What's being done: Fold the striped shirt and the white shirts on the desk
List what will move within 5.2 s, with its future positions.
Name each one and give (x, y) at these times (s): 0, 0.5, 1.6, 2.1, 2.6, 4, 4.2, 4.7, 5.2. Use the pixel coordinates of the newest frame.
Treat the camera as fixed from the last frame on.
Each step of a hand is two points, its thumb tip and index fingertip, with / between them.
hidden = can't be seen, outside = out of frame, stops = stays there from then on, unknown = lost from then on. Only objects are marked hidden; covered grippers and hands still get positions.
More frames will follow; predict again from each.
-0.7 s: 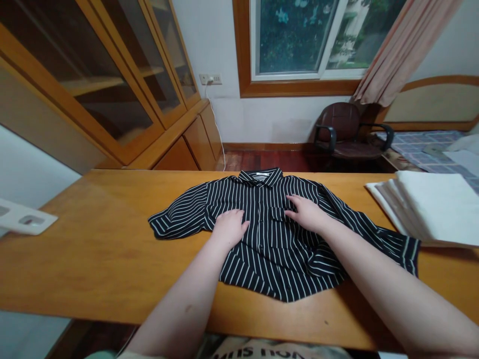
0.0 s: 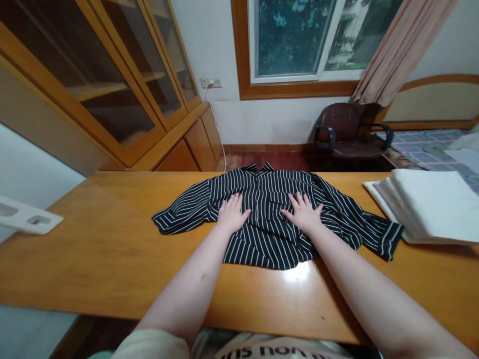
black shirt with white stripes: (269, 215) (268, 207) (271, 204) (270, 205) (271, 203) (273, 205) (273, 210) (273, 213) (276, 231)
left hand: (249, 209)/(242, 195) (250, 197)/(244, 185) (220, 209)/(214, 204) (220, 211)/(218, 217) (211, 200)/(216, 197) (208, 204)/(210, 202) (211, 205)/(212, 200) (224, 219)/(223, 210) unknown

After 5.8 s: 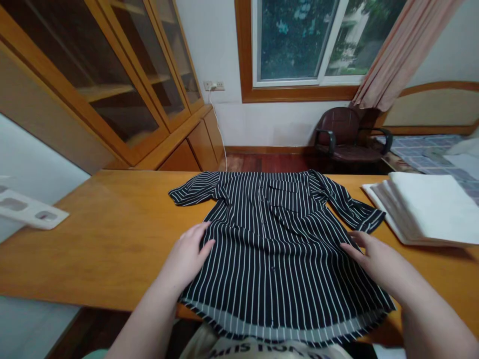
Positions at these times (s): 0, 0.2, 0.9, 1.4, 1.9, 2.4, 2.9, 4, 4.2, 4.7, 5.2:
left hand: (213, 241)/(212, 224) (245, 262)/(250, 234) (236, 295)/(244, 263) (230, 329)/(241, 287) (258, 204)/(256, 190) (257, 209)/(249, 195) unknown
right hand: (340, 243)/(344, 235) (307, 250)/(306, 228) (310, 289)/(312, 257) (319, 318)/(316, 281) (287, 201)/(292, 189) (286, 209)/(295, 195) (286, 214)/(295, 199) (284, 225)/(293, 210) (290, 222)/(295, 210) (341, 219)/(349, 212) (358, 203)/(357, 202)

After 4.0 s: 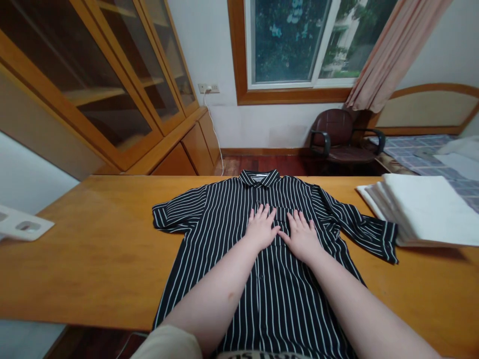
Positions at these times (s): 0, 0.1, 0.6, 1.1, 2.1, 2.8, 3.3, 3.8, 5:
right hand: (280, 230)/(289, 214) (286, 227)/(292, 214) (337, 222)/(345, 214) (354, 206)/(352, 205) (328, 221)/(327, 211) (323, 219)/(329, 213) (330, 225)/(331, 217) (324, 227)/(323, 225) (316, 210)/(327, 202)

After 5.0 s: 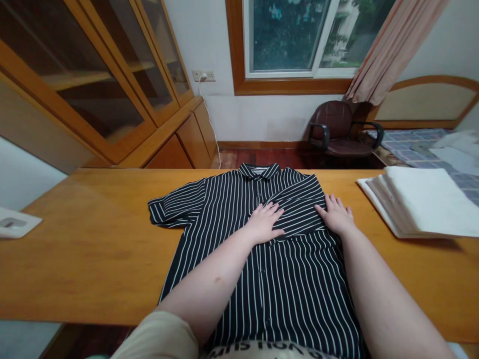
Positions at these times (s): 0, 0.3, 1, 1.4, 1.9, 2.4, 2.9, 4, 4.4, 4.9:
left hand: (285, 233)/(284, 210) (279, 218)/(279, 202) (284, 226)/(279, 205) (282, 223)/(282, 206) (281, 223)/(279, 204) (253, 200)/(246, 183) (174, 206)/(159, 210) (228, 203)/(215, 191) (217, 200)/(218, 196) (233, 205)/(236, 195)
right hand: (316, 203)/(327, 195) (326, 199)/(334, 194) (285, 194)/(290, 183) (302, 185)/(311, 178) (282, 195)/(285, 187) (267, 207)/(274, 193) (267, 207)/(275, 194) unknown

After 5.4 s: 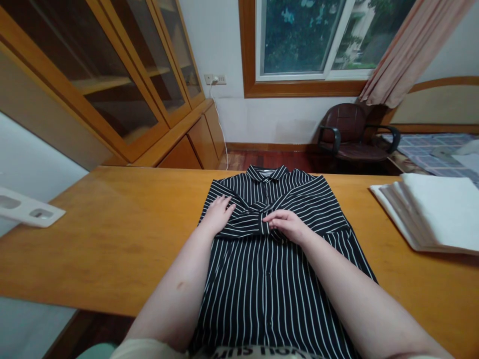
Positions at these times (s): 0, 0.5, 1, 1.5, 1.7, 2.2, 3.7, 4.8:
right hand: (270, 221)/(263, 221) (268, 216)/(270, 210) (273, 210)/(274, 212) (277, 211)/(274, 210) (278, 208)/(276, 207) (280, 211)/(276, 209) (294, 204)/(296, 197) (320, 174)/(322, 176)

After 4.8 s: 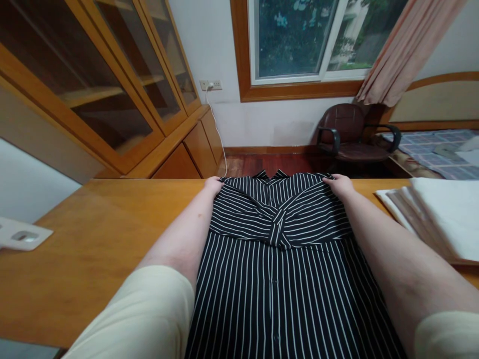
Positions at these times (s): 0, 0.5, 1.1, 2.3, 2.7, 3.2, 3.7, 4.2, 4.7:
black shirt with white stripes: (277, 261) (282, 264) (282, 283) (283, 267) (284, 270) stops
left hand: (225, 184)/(224, 181) (211, 184)/(209, 180) (214, 234)/(220, 221) (234, 210)/(237, 205) (224, 203)/(228, 201) (223, 213)/(226, 216) (240, 213)/(244, 202) (247, 226)/(253, 215) (245, 218)/(247, 215)
right hand: (322, 180)/(324, 181) (360, 183)/(360, 182) (344, 247)/(338, 231) (333, 209)/(327, 206) (350, 205)/(343, 200) (344, 213)/(343, 214) (319, 223)/(312, 211) (319, 226)/(310, 219) (317, 224)/(311, 217)

